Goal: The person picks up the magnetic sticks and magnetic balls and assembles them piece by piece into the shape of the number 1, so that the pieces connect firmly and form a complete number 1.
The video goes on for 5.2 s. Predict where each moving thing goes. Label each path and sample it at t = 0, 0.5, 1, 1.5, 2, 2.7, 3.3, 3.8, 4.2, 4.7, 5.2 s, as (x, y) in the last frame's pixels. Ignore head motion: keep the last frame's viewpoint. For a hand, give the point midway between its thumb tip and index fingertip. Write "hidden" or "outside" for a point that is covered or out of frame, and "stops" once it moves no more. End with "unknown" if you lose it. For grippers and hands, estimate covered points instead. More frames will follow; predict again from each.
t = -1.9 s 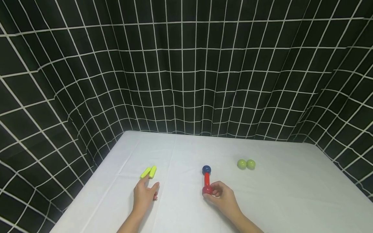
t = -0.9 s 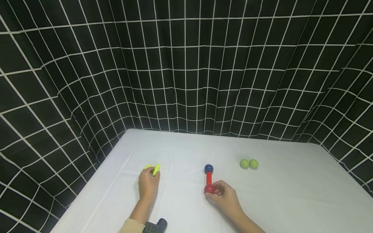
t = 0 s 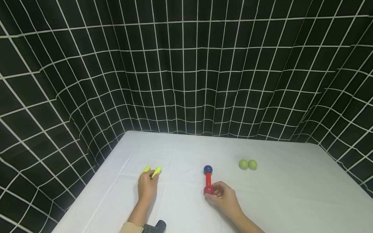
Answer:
red magnetic stick with blue and red balls attached: (209, 179) (209, 179) (209, 179) (209, 179) (209, 179) (208, 179) (207, 177) (205, 175) (205, 172) stops
yellow-green magnetic stick: (156, 172) (158, 173) (166, 180) (172, 183) (178, 189) (184, 193) (191, 195) (194, 194) (198, 193) stops
left hand: (160, 173) (160, 175) (169, 181) (176, 184) (182, 190) (187, 193) (195, 196) (198, 194) (202, 193) stops
right hand: (211, 191) (211, 192) (211, 191) (211, 191) (212, 192) (211, 190) (210, 187) (209, 184) (208, 181) stops

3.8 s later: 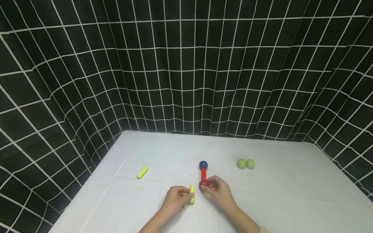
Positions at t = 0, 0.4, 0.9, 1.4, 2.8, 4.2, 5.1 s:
yellow-green magnetic stick: (192, 194) (196, 193) (199, 193) (199, 193) (203, 194) stops
left hand: (196, 194) (200, 193) (203, 194) (203, 194) (207, 193) stops
right hand: (207, 184) (206, 181) (206, 180) (206, 180) (206, 180) (206, 181) (210, 177)

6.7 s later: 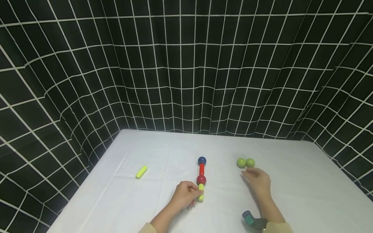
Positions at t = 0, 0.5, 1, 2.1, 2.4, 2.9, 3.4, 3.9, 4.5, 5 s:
green magnetic ball: (250, 163) (250, 163) (250, 163) (251, 163) (251, 164) (251, 168) (248, 174) (246, 176) (242, 179) (237, 184)
right hand: (250, 171) (258, 168) (257, 163) (256, 163) (256, 164) (257, 166) (254, 173) (251, 176) (247, 179) (241, 184)

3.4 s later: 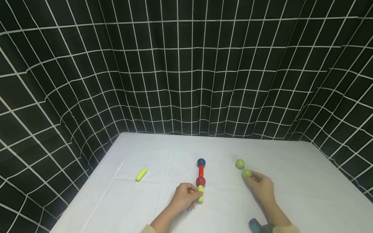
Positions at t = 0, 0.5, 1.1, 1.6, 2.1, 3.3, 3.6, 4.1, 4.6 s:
green magnetic ball: (247, 174) (245, 177) (241, 179) (235, 184) (230, 189) (217, 201) (213, 205) (206, 208) (201, 208)
right hand: (252, 173) (249, 176) (246, 179) (240, 184) (235, 188) (221, 201) (216, 203) (210, 207) (205, 207)

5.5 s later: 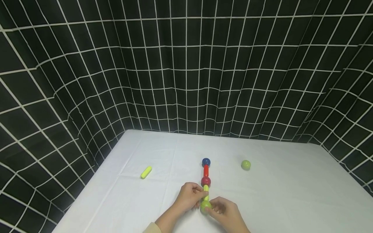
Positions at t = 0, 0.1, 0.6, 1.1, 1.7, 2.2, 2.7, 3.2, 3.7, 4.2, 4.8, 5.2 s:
left hand: (210, 193) (210, 193) (209, 194) (192, 195) (176, 193) (162, 187) (145, 181) (143, 175) (148, 173) stops

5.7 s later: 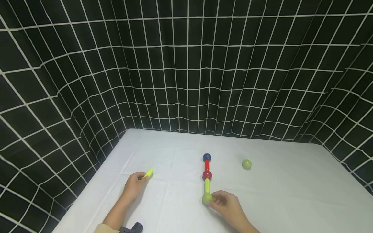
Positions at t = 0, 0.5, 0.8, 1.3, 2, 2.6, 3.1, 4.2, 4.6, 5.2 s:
yellow-green magnetic stick: (207, 186) (208, 182) (208, 179) stops
yellow-green magnetic stick: (149, 174) (152, 177) (154, 179) (161, 182) (185, 196) (197, 201) (201, 201) (205, 202) (206, 202) (208, 202)
green magnetic ball: (207, 199) (208, 194) (207, 191) stops
left hand: (149, 176) (153, 179) (156, 180) (165, 183) (190, 197) (202, 202) (205, 203) (209, 203) (211, 202) (213, 203)
right hand: (211, 201) (212, 197) (212, 193) (212, 191) stops

